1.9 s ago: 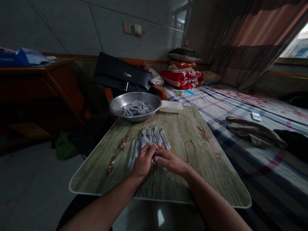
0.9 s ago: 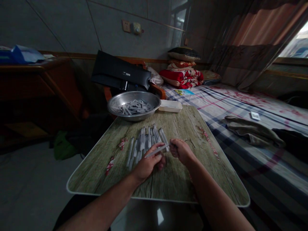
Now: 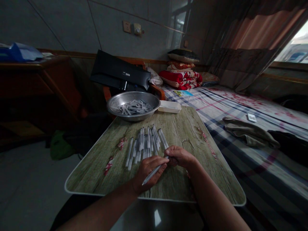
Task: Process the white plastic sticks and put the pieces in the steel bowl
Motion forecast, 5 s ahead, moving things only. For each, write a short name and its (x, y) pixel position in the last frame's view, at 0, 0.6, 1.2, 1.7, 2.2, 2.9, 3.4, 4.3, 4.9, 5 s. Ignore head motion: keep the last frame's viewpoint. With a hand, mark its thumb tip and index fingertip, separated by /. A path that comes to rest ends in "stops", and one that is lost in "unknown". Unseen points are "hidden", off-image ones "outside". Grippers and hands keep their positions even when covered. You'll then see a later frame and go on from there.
white plastic stick: (154, 172) (151, 167) (152, 169) (152, 167) (152, 166) (150, 164) (145, 153) (141, 144) (138, 140) (144, 141)
left hand: (165, 166)/(171, 163) (163, 161)/(167, 158) (163, 164)/(168, 159) (162, 162)/(167, 158) (162, 161)/(166, 157) (161, 160)/(165, 156) (156, 150)/(159, 149) (145, 142)/(150, 146) (147, 146)/(146, 140) (153, 148)/(153, 144)
right hand: (166, 152)/(170, 160) (168, 151)/(166, 154) (167, 150)/(166, 157) (166, 147)/(166, 156) (166, 145)/(165, 154) (164, 147)/(167, 154) (163, 146)/(165, 152) (163, 152)/(167, 156) (165, 154)/(167, 156) (160, 158)/(163, 160)

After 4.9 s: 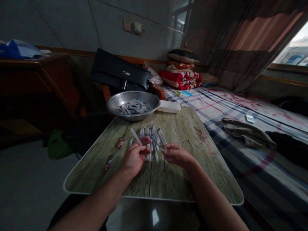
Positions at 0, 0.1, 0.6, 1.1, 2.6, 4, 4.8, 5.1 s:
white plastic stick: (138, 139) (144, 141) (157, 164) (160, 162) hidden hidden hidden hidden
left hand: (147, 146)/(146, 139) (153, 147)/(152, 144) (159, 156)/(161, 150) (160, 150)/(162, 146) (141, 102)/(143, 103) (157, 140)/(156, 142) (158, 142)/(156, 143) (155, 140)/(156, 142)
right hand: (164, 153)/(167, 155) (159, 157)/(163, 159) (169, 136)/(167, 141) (167, 139)/(158, 148) (171, 147)/(168, 144) (157, 148)/(149, 142) (155, 153)/(148, 144) (159, 150)/(155, 153)

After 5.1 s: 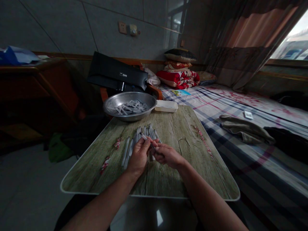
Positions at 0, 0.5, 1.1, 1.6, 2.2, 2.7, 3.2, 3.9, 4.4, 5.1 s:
white plastic stick: (149, 141) (148, 140) (145, 157) (145, 144) (142, 141) (143, 141) (143, 141) (139, 139) (127, 139) (146, 150)
left hand: (150, 139)/(151, 141) (148, 138)/(149, 139) (155, 147)/(154, 145) (153, 145)/(154, 142) (149, 140)/(150, 140) (149, 140)/(150, 140) (149, 140)/(149, 140) (143, 137)/(145, 139) (130, 137)/(129, 135) (147, 144)/(149, 143)
right hand: (154, 149)/(151, 152) (154, 147)/(147, 147) (160, 139)/(162, 147) (160, 138)/(164, 145) (158, 140)/(159, 144) (158, 139)/(160, 146) (157, 141)/(159, 145) (159, 147)/(161, 141) (160, 144)/(163, 146) (162, 146)/(160, 142)

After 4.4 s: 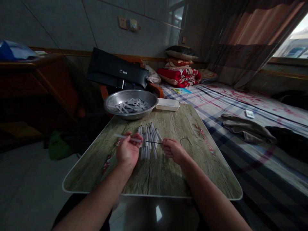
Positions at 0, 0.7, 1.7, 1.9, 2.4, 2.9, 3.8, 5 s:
white plastic stick: (128, 138) (148, 149) (155, 158) (153, 160) (145, 123) hidden hidden hidden
left hand: (131, 136)/(131, 134) (149, 143)/(151, 142) (155, 150)/(157, 146) (154, 150)/(157, 147) (146, 118)/(145, 113) (135, 101)/(134, 102) (156, 138)/(156, 139) (154, 139)/(154, 141)
right hand: (163, 144)/(165, 145) (165, 145)/(162, 141) (164, 138)/(157, 137) (167, 138)/(163, 136) (164, 144)/(162, 144) (167, 145)/(164, 143) (157, 147)/(154, 150) (155, 146)/(154, 152)

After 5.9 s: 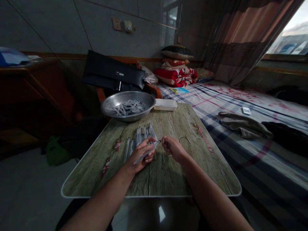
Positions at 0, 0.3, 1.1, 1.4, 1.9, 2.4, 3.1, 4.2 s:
white plastic stick: (146, 153) (145, 155) (146, 142) (145, 141) (145, 141) (144, 141) (144, 141) (142, 140)
left hand: (155, 145)/(154, 142) (155, 147)/(155, 145) (151, 139)/(153, 140) (150, 139)/(152, 140) (149, 139)/(152, 140) (149, 139)/(151, 139) (150, 139)/(152, 139) (147, 138)/(151, 141)
right hand: (163, 138)/(164, 143) (160, 137)/(165, 147) (160, 137)/(163, 143) (162, 136)/(163, 142) (160, 137)/(162, 144) (160, 138)/(163, 146) (161, 136)/(160, 143) (158, 144)/(160, 146)

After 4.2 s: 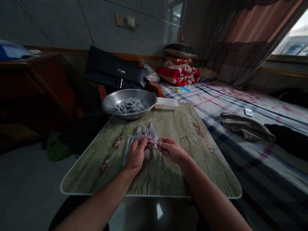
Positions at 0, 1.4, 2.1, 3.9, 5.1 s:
white plastic stick: (142, 139) (134, 138) (148, 155) hidden hidden
left hand: (147, 137)/(151, 140) (138, 136)/(139, 135) (151, 146)/(153, 142) (132, 105)/(128, 105) (155, 154)/(156, 147)
right hand: (158, 143)/(160, 146) (164, 138)/(165, 139) (160, 143)/(161, 137) (163, 145)/(156, 140) (167, 144)/(165, 138)

